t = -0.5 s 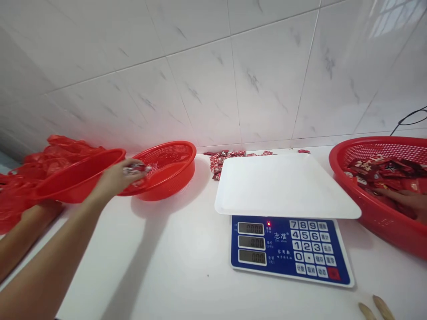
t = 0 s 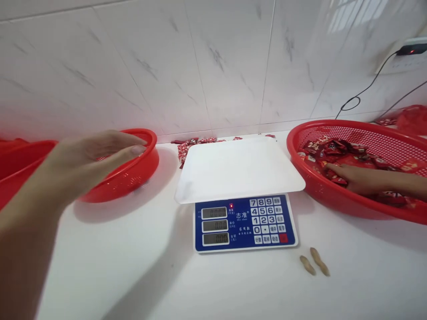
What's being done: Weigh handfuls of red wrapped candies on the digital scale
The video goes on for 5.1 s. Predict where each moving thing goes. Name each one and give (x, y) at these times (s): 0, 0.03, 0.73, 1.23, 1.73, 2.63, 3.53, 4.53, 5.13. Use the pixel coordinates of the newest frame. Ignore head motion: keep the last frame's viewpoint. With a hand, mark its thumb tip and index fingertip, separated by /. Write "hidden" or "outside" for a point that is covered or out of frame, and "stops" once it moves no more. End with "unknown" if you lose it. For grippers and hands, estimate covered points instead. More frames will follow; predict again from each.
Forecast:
handful of red wrapped candies: hidden hidden (356, 102) (250, 159) (262, 156) (260, 151) (265, 143) (251, 152) (261, 155)
left hand: (142, 151)/(139, 148) (149, 149)/(147, 146) (200, 125)/(202, 123) (248, 160)/(250, 146) (222, 148)/(223, 146) (248, 147)/(243, 156) (228, 168)/(227, 170) (237, 142)/(233, 151) (229, 146)/(241, 143)

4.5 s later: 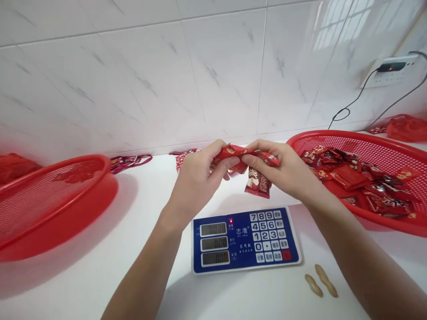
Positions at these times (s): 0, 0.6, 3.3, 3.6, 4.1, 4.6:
handful of red wrapped candies: (250, 166) (260, 168) (252, 162) (251, 167) (272, 159) (249, 180)
left hand: (235, 156)/(231, 165) (228, 160)/(239, 157) unknown
right hand: (237, 160)/(241, 159) (244, 169)/(246, 168) (241, 154)/(242, 154) (235, 159)/(236, 156) (253, 136)/(250, 145) (236, 156)/(234, 186)

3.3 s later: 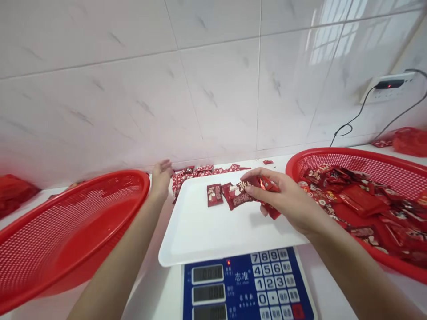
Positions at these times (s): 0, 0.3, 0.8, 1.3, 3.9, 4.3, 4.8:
handful of red wrapped candies: (252, 192) (250, 201) (274, 192) (248, 221) (225, 223) stops
red and gold wrapped candies: hidden hidden hidden hidden (366, 150) (237, 212) (217, 220)
right hand: (239, 187)/(241, 183) (230, 198)/(233, 190) (251, 168)/(248, 175) (229, 204)/(230, 231) (351, 151)/(342, 145) (262, 207)/(253, 184) (327, 212)/(316, 190)

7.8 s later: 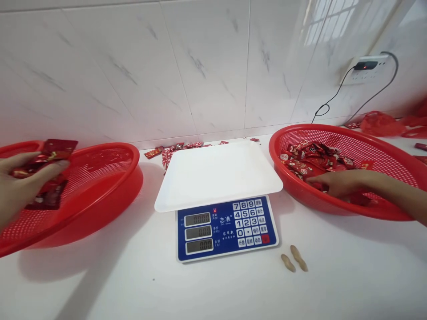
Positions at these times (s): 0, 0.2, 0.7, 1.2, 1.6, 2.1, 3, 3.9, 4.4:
handful of red and maroon wrapped candies: hidden hidden hidden (324, 124) (222, 152) (220, 155) (223, 157) (223, 164) (208, 167)

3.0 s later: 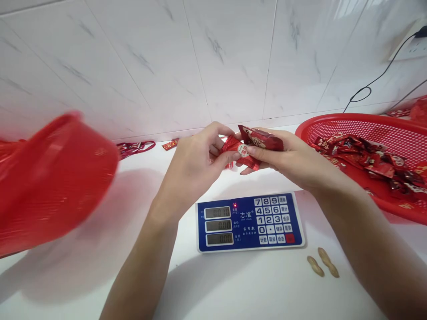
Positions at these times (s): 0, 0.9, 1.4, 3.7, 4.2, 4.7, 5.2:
handful of red and maroon wrapped candies: (250, 147) (251, 155) (236, 157) (241, 162) stops
small bunch of red wrapped candies: hidden hidden hidden (363, 156) (248, 142) (252, 149) (253, 150)
left hand: (236, 151)/(237, 141) (246, 150)/(248, 155) (238, 152)/(239, 159) (236, 142)/(233, 144) (241, 152)/(233, 156) (226, 139)/(225, 144) (228, 146)/(236, 164)
right hand: (241, 147)/(230, 145) (241, 166)/(247, 173) (233, 158)/(233, 161) (321, 157)/(326, 156) (246, 136)/(252, 130) (252, 137)/(253, 131) (243, 153)/(255, 144)

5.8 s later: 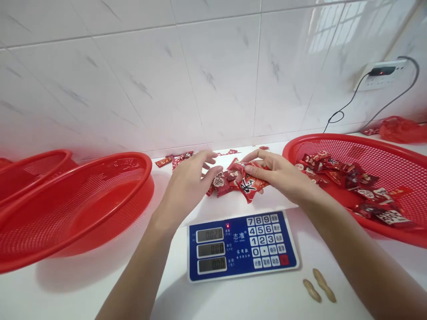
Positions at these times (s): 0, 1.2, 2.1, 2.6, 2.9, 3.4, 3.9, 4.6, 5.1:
small bunch of red wrapped candies: (250, 179) (260, 152) (244, 169) (242, 175) (228, 161) (216, 172) stops
left hand: (219, 167)/(221, 160) (215, 167)/(226, 163) (217, 165)/(230, 175) (221, 168)/(224, 185) (215, 162)/(218, 161) (208, 162)/(212, 164) (236, 174)/(224, 180) (229, 178)/(229, 176) (197, 166)/(212, 166)
right hand: (236, 164)/(242, 165) (256, 152)/(256, 139) (239, 156)/(246, 179) (242, 173)/(246, 171) (249, 152)/(244, 156) (243, 157)/(233, 155) (231, 175)/(221, 168) (238, 175)/(228, 173) (319, 190)/(308, 166)

